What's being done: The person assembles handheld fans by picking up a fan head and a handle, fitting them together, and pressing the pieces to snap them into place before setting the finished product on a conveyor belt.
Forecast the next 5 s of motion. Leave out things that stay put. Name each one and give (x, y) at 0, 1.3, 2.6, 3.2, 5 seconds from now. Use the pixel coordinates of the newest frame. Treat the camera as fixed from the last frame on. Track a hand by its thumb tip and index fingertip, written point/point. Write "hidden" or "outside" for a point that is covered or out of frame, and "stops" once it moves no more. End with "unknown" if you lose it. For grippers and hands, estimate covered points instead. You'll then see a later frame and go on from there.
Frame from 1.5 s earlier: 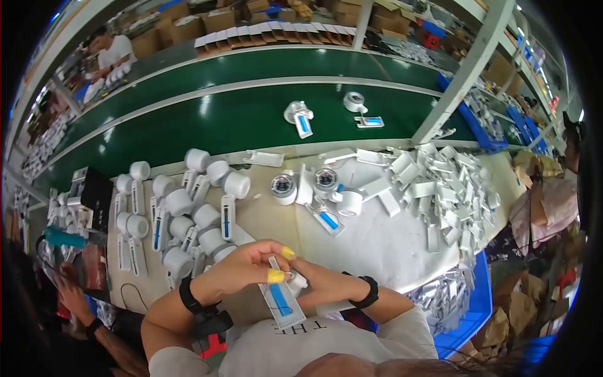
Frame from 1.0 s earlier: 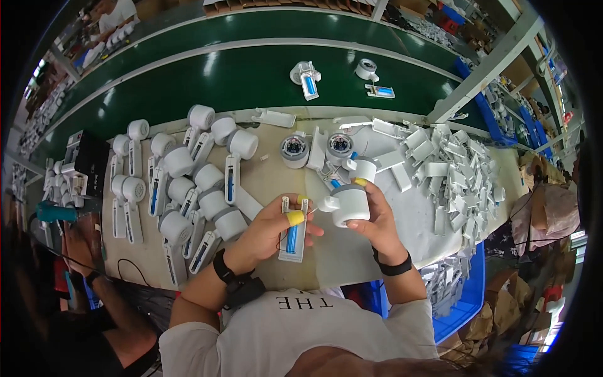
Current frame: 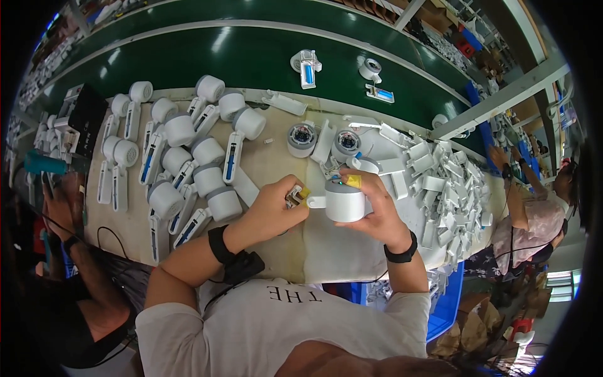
white round fan head: (345, 201) (313, 147) (269, 138) (140, 88) (141, 90)
white fan handle with blue battery: (295, 197) (310, 207) (322, 197) hidden (126, 124)
white round fan head: (304, 61) (304, 61) (304, 61) (304, 61) (364, 189)
white fan handle with blue battery: (308, 74) (308, 74) (308, 74) (308, 74) (304, 202)
white plastic handle cover: hidden (386, 168) (325, 193) hidden hidden
left hand: (304, 211)/(303, 200) (305, 174)/(316, 164) (297, 168)/(298, 143) (136, 106)/(129, 101) (318, 197)/(325, 189)
right hand: (336, 223)/(346, 179) (389, 176)/(387, 157) (333, 196)/(330, 192) (290, 214)/(282, 192) (351, 201)/(372, 181)

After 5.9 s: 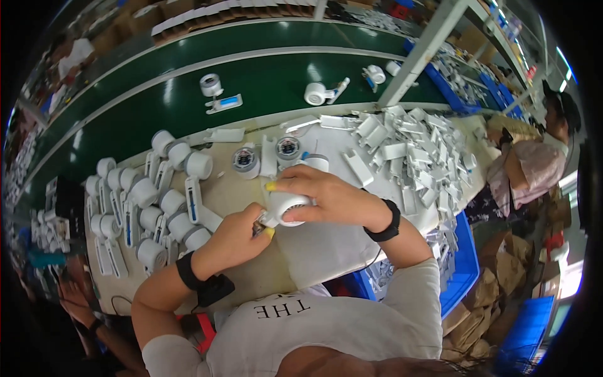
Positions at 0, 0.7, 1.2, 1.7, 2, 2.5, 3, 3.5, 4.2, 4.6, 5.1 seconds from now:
white round fan head: (288, 206) (249, 162) (202, 159) (218, 186) (187, 196) (129, 216) (105, 189) hidden hidden hidden hidden
white fan handle with blue battery: (261, 223) (256, 225) (257, 174) (261, 190) (255, 190) (209, 226) hidden hidden hidden hidden hidden
white round fan head: (211, 85) (211, 85) (211, 85) (211, 85) (211, 85) (211, 85) (211, 85) (211, 85) (266, 189) (269, 238) (290, 228)
white fan handle with blue battery: (225, 104) (225, 104) (225, 104) (225, 104) (225, 104) (225, 104) (225, 104) (167, 111) (267, 217) (257, 238) (253, 237)
white plastic handle cover: (359, 168) (352, 156) (283, 198) (263, 197) (254, 198) (244, 216) hidden hidden hidden hidden hidden
left hand: (272, 232)/(265, 218) (255, 191)/(265, 180) (230, 170)/(235, 160) (244, 193)/(242, 178) (229, 194)/(225, 174) (232, 200)/(233, 176) (107, 201)/(98, 197) (170, 114)/(163, 119) (254, 184)/(258, 182) (246, 227)/(258, 209) (252, 216)/(261, 214)
right hand: (292, 220)/(276, 187) (349, 168)/(357, 148) (286, 205)/(283, 169) (267, 202)/(260, 173) (271, 206)/(271, 181) (270, 231)/(283, 220) (265, 227)/(255, 211) (271, 228)/(263, 213) (279, 224)/(284, 154) (298, 243)/(284, 195) (302, 227)/(315, 187)

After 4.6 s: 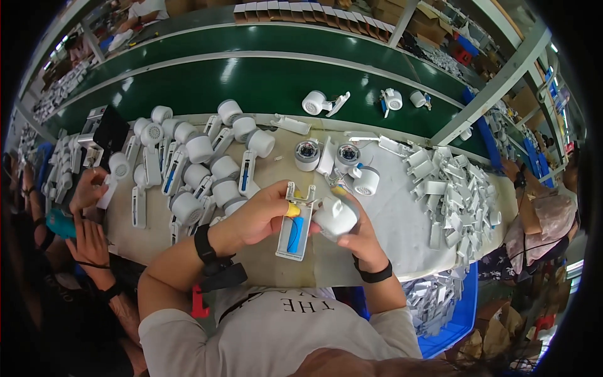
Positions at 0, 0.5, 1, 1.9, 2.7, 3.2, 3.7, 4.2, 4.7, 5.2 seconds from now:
white round fan head: (335, 216) (353, 211) (354, 208) (295, 179) (278, 147) (267, 156) (270, 165) (257, 163) (260, 168) (247, 165)
white fan handle with blue battery: (295, 226) (292, 224) (306, 205) (310, 226) (327, 181) (327, 174) (328, 179) (318, 180) (309, 177) (318, 186)
white plastic handle cover: hidden hidden hidden hidden (383, 207) (330, 198) (320, 206) (331, 194) (314, 191) (312, 195)
left hand: (299, 208)/(313, 197) (307, 201)/(313, 203) (310, 219)/(309, 203) (314, 209)/(319, 205) (300, 169)/(311, 161) (299, 173)/(307, 163) (301, 188)/(312, 167) (295, 182)/(299, 164) (297, 185)/(301, 167) (290, 182)/(291, 163)
right hand: (340, 237)/(336, 193) (343, 226)/(368, 192) (347, 228)/(361, 185) (379, 192)/(374, 174) (387, 222)/(387, 207) (338, 215)/(350, 188) (326, 220)/(333, 192) (331, 214)/(338, 181) (326, 208)/(325, 182) (327, 208)/(323, 200)

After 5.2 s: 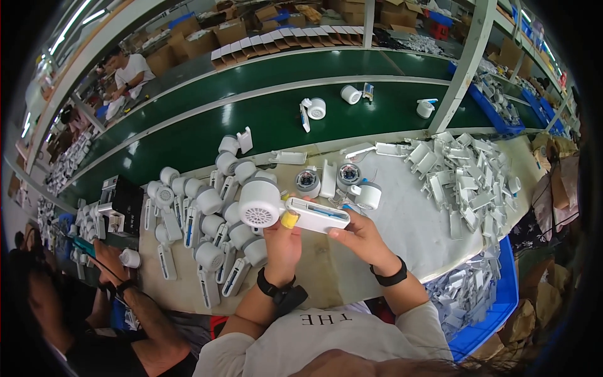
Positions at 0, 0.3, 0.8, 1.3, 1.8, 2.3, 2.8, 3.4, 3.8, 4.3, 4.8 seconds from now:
white round fan head: (260, 202) (272, 198) (165, 177) hidden hidden hidden hidden hidden hidden hidden hidden
white fan handle with blue battery: (318, 211) (333, 215) hidden hidden hidden hidden hidden hidden hidden hidden hidden
white round fan head: (229, 145) (229, 145) (229, 145) (229, 145) (273, 132) (338, 227) (360, 219) (335, 209) (325, 208) (304, 213) (289, 226)
white fan handle with blue battery: (245, 139) (245, 139) (245, 139) (245, 139) (268, 149) (297, 238) (311, 250) (293, 242) (292, 221) (304, 231) (288, 270)
white plastic handle cover: (316, 221) (330, 225) hidden hidden hidden hidden hidden hidden hidden hidden hidden
left hand: (291, 213)/(289, 195) (301, 216)/(303, 194) (171, 196)/(163, 191) (216, 150)/(212, 134) (244, 131)/(261, 128) (304, 222)/(312, 206) (314, 221)/(328, 219) (294, 232)/(301, 223) (291, 232)/(289, 222) (298, 243)/(293, 228) (291, 257)/(299, 250)
right hand: (331, 229)/(328, 221) (338, 233)/(348, 228) (327, 239)/(319, 224) (325, 241)/(320, 227) (342, 183)/(342, 159) (358, 222)/(338, 209) (363, 240)/(362, 195) (341, 224)/(331, 194) (332, 221)/(320, 194) (316, 227)/(293, 202) (362, 189)/(350, 178)

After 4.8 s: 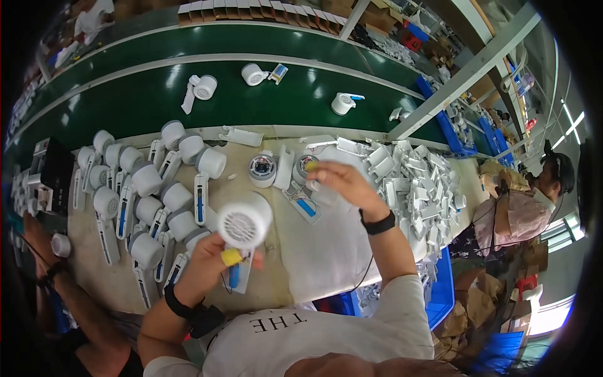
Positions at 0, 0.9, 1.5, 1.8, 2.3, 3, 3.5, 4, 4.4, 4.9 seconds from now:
white round fan head: (244, 221) (194, 189) (191, 199) (179, 203) (163, 204) (137, 218) (73, 213) hidden hidden hidden
white fan handle with blue battery: (238, 270) (247, 208) (243, 206) (229, 208) (227, 201) (213, 224) hidden hidden hidden hidden
white round fan head: (204, 87) (204, 87) (204, 87) (204, 87) (204, 87) (204, 87) (204, 87) (204, 87) (146, 90) (163, 79)
white fan handle with blue battery: (189, 96) (189, 96) (189, 96) (189, 96) (189, 96) (189, 96) (189, 96) (189, 96) (133, 95) (142, 104)
white round fan head: (253, 74) (253, 74) (253, 74) (253, 74) (253, 74) (253, 74) (253, 74) (253, 74) (191, 81) (314, 86)
white plastic handle cover: hidden hidden (281, 207) (232, 220) (227, 211) (209, 239) hidden hidden hidden hidden
left hand: (246, 258)/(254, 250) (223, 203)/(227, 186) (223, 208)/(225, 189) (215, 210)/(217, 192) (204, 211)/(197, 191) (182, 228)/(178, 205) (79, 224)/(72, 221) (128, 114)/(124, 115) (140, 112)/(138, 105) (164, 95)/(167, 98)
right hand: (324, 187)/(312, 173) (346, 214)/(345, 194) (283, 218)/(281, 180) (233, 226)/(217, 196) (242, 216)/(240, 186) (223, 247)/(233, 236) (243, 249)/(238, 238) (224, 98)/(216, 81) (202, 90)/(194, 74) (316, 111)/(311, 75)

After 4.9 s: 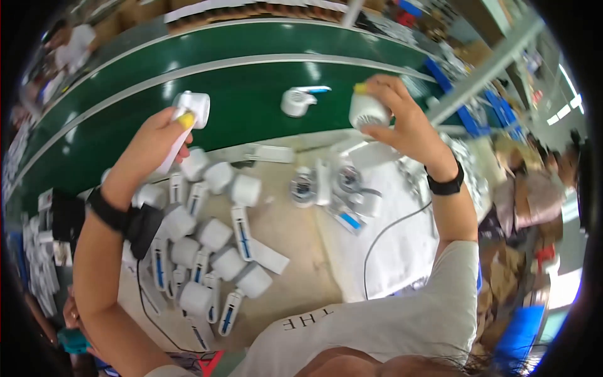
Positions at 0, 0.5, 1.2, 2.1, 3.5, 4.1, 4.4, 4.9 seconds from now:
white round fan head: (193, 109) (393, 255) (382, 239) (373, 247) (461, 276) (331, 256) (299, 276) (281, 288)
white fan handle with blue battery: (174, 146) (377, 301) (348, 298) (342, 265) (403, 272) (373, 285) (361, 273) (342, 280)
white round fan head: (369, 109) (398, 198) stops
white plastic handle cover: hidden hidden hidden hidden hidden (437, 191) (396, 257) (381, 255)
left hand: (193, 123)/(195, 125) (373, 250)/(364, 245) (336, 252)/(344, 244) (337, 261)/(330, 242) (317, 225)/(309, 204) (319, 235)/(325, 216) (296, 230)/(301, 208) (294, 241)/(292, 215)
right hand: (370, 133)/(364, 96) (359, 256)/(375, 201) (380, 252)/(374, 202) (382, 258)/(376, 232) (357, 246)/(361, 240) (429, 200)/(443, 184) (398, 264)/(403, 245) (387, 265)/(392, 254)

